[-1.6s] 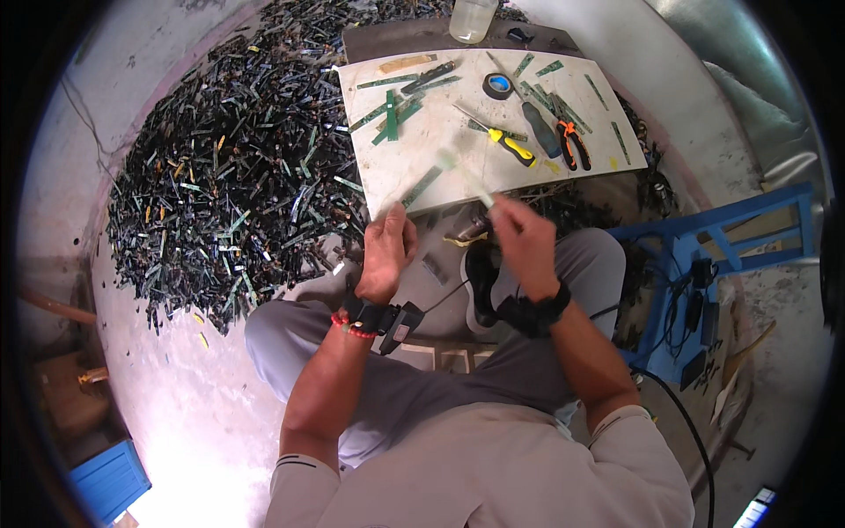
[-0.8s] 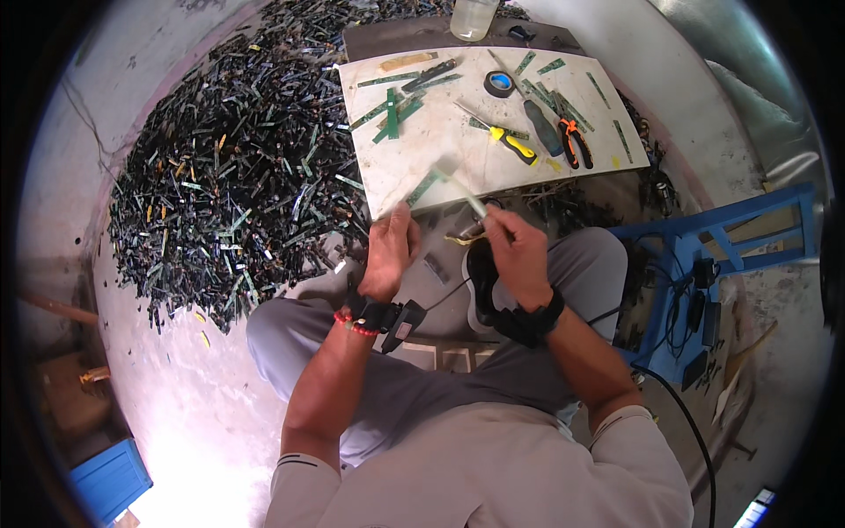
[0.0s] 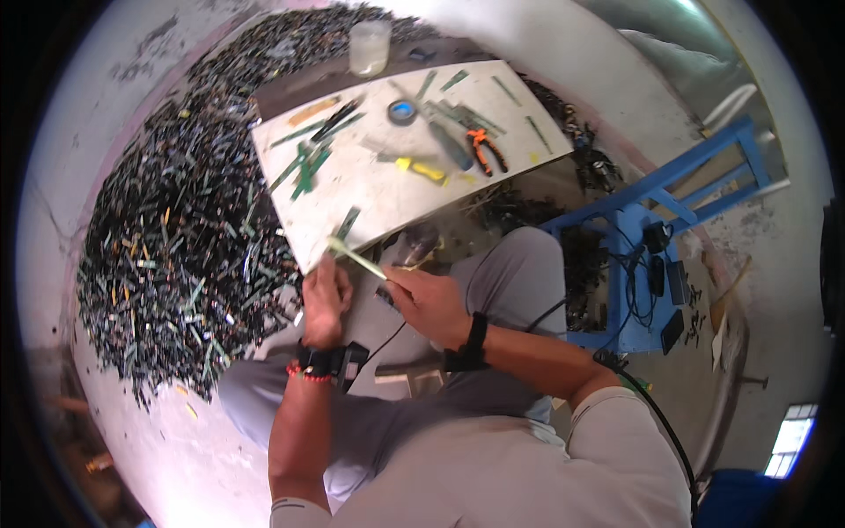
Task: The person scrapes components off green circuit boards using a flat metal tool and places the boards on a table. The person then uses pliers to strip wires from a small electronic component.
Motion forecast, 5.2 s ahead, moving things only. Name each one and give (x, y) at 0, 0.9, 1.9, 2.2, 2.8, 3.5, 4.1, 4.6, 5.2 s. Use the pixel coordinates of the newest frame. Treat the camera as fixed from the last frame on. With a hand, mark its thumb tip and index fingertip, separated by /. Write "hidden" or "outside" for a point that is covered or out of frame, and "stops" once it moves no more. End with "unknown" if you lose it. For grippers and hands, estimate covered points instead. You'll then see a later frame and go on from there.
pale green toothbrush: (362, 261) (364, 212) (366, 195) (353, 214) (572, 117) (554, 112) (502, 102) (487, 105) (494, 101)
green circuit board strip: (345, 228) (359, 237) (357, 231) (357, 228) (562, 134) (543, 131) stops
left hand: (324, 253)/(341, 287) (369, 268)/(376, 302) (384, 259)/(389, 300) (385, 262)/(386, 297) (406, 290)/(390, 305) (397, 297)/(383, 312) stops
right hand: (401, 274)/(397, 261) (368, 249)/(373, 252) (375, 238)/(369, 243) (369, 247)/(372, 251) (563, 141)/(562, 138) (553, 129)/(555, 138) (499, 129)/(500, 131) (489, 132)/(496, 135) (491, 129)/(499, 134)

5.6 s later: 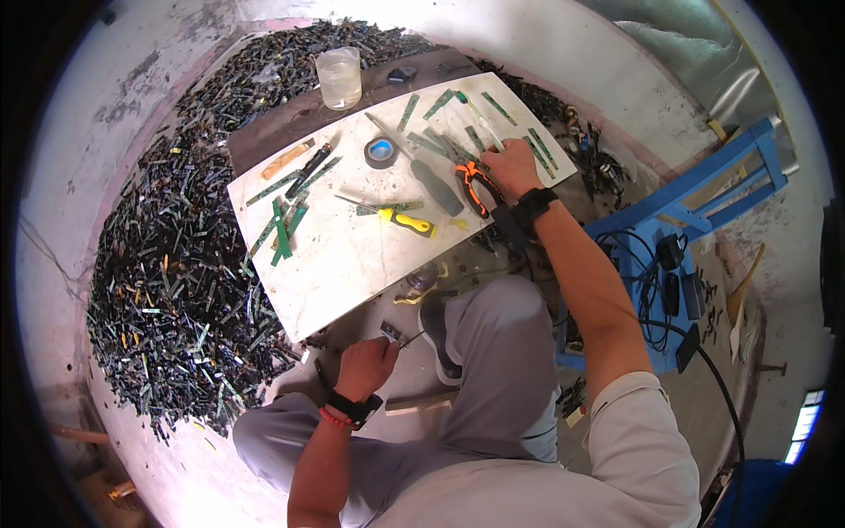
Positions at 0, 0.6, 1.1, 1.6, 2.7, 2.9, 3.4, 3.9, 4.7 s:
pale green toothbrush: (483, 123) (461, 128) (391, 195) (356, 257) (390, 145) (393, 77) (360, 40) (369, 45) (372, 38)
green circuit board strip: (461, 150) (459, 147) (392, 246) (354, 273) (338, 277) (341, 278) stops
left hand: (397, 345)/(384, 357) (394, 345)/(383, 356) (383, 326)/(385, 348) (362, 315)/(380, 341) (349, 306)/(363, 333) (352, 309)/(366, 335) (360, 311)/(371, 339) stops
right hand: (485, 155)/(493, 158) (483, 153)/(487, 146) (400, 253)/(410, 257) (363, 296)/(364, 302) (421, 187)/(416, 182) (419, 88)/(421, 85) (375, 23)/(376, 36) (396, 33)/(393, 45) (405, 49)/(396, 55)

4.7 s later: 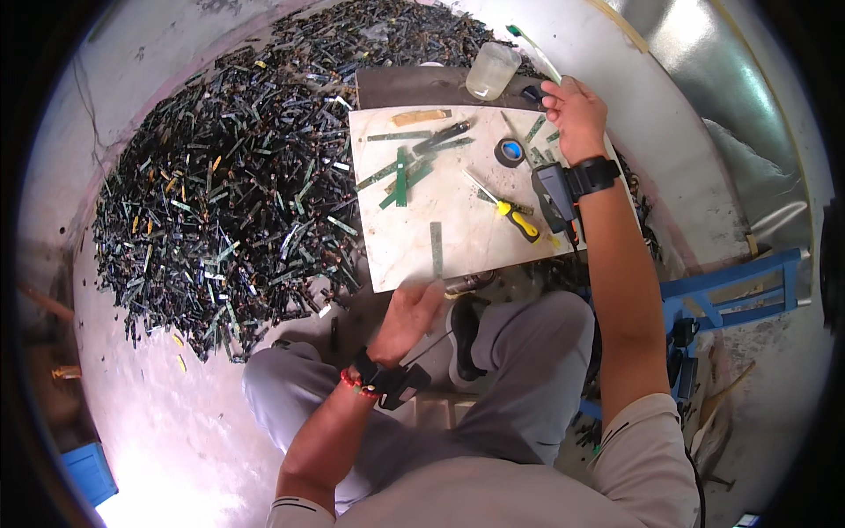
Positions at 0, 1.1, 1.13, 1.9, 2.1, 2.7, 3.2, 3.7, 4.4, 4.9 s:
pale green toothbrush: (540, 55) (470, 259) (469, 261) (465, 274) (461, 275) (462, 253) (449, 246) (447, 248) (453, 291) (449, 217)
green circuit board strip: (437, 249) (432, 250) (432, 251) (433, 247) (428, 245) (423, 247) (417, 247) (418, 245) (434, 257) (433, 256)
left hand: (440, 285)/(437, 316) (433, 279)/(429, 305) (432, 279)/(429, 305) (431, 280)/(430, 308) (429, 277)/(430, 307) (424, 276)/(426, 305) (422, 274)/(422, 303) (419, 275)/(421, 302) (430, 285)/(426, 317) (431, 289)/(417, 307)
right hand: (564, 79)/(552, 79) (502, 297)/(496, 282) (500, 299)/(494, 284) (496, 305)/(488, 291) (489, 304)/(480, 291) (491, 290)/(483, 277) (477, 277)/(469, 264) (473, 277)/(466, 264) (475, 325)/(468, 311) (439, 257)/(448, 264)

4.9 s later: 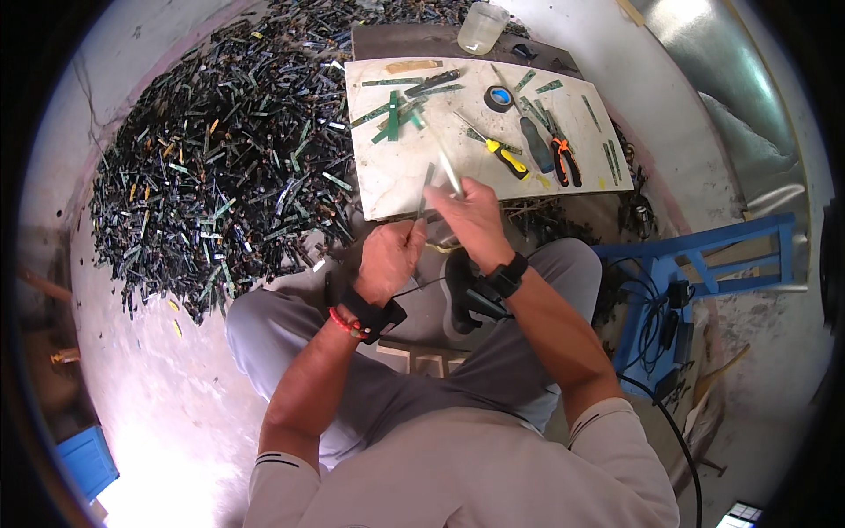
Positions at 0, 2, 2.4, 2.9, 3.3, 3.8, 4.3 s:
pale green toothbrush: (441, 153) (442, 174) (440, 186) (433, 187) (429, 176) (424, 173) (441, 146)
green circuit board strip: (425, 191) (414, 179) (414, 184) (421, 188) (414, 188) (399, 187) (426, 192)
left hand: (423, 223)/(410, 243) (415, 207)/(417, 239) (416, 208)/(419, 240) (421, 214)/(420, 247) (423, 213)/(425, 256) (417, 206)/(429, 247) (406, 199)/(420, 245)
right hand: (430, 191)/(440, 200) (466, 207)/(461, 189) (466, 217)/(460, 199) (437, 223)/(438, 223) (433, 227)/(422, 212) (434, 221)/(421, 215) (467, 190)/(457, 192)

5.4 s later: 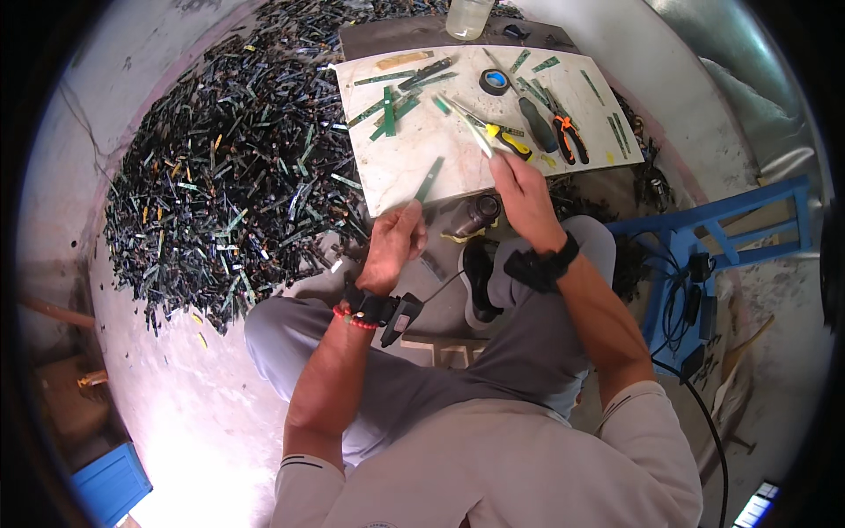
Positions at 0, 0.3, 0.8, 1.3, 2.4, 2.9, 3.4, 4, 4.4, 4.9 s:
pale green toothbrush: (470, 128) (452, 207) (473, 168) (450, 207) (485, 158) (436, 166) (443, 149) (447, 201) (449, 205) (442, 211)
green circuit board strip: (429, 181) (428, 178) (422, 182) (424, 183) (425, 182) (444, 204) (442, 186) (419, 178) (418, 177) (411, 178)
left hand: (416, 200)/(421, 232) (414, 201)/(421, 232) (412, 204)/(411, 234) (411, 205)/(412, 234) (410, 203)/(412, 234) (439, 219)/(423, 235) (432, 209)/(432, 241) (412, 201)/(417, 235) (411, 203)/(414, 235) (417, 206)/(420, 237)
right hand: (492, 162)/(490, 157) (483, 230)/(479, 217) (496, 203)/(494, 188) (476, 226)/(474, 214) (495, 199)/(496, 190) (440, 195)/(446, 212) (446, 191)/(443, 203) (477, 222)/(477, 225) (473, 231)/(478, 235) (468, 234)/(472, 236)

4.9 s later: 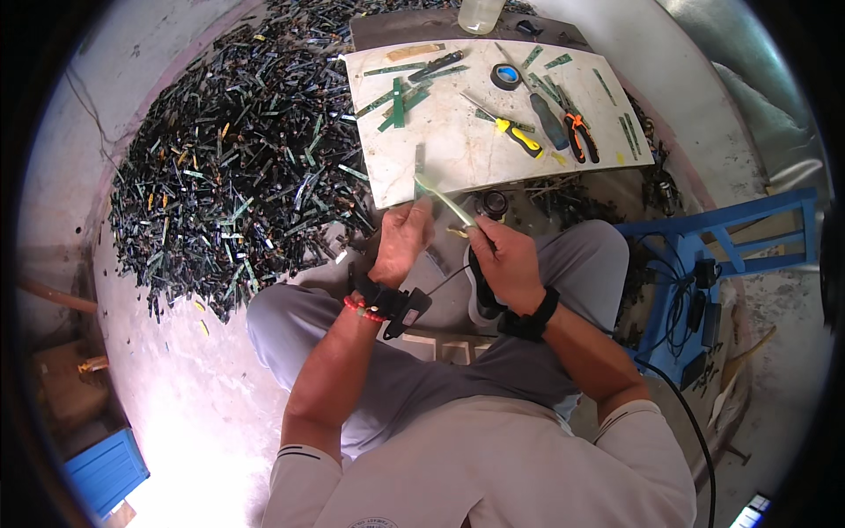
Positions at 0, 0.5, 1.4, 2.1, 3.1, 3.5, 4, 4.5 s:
pale green toothbrush: (450, 205) (452, 186) (463, 161) (464, 177) (469, 182) (463, 161) (449, 168) (440, 186)
green circuit board strip: (420, 170) (421, 169) (423, 173) (427, 173) (428, 177) (438, 175) (441, 195) (455, 215)
right hand: (476, 228)/(480, 232) (476, 213)/(482, 216) (481, 193)/(490, 200) (479, 212)/(485, 216) (487, 208)/(491, 215) (464, 201)/(462, 205) (469, 206)/(462, 210) (471, 203)/(471, 207)

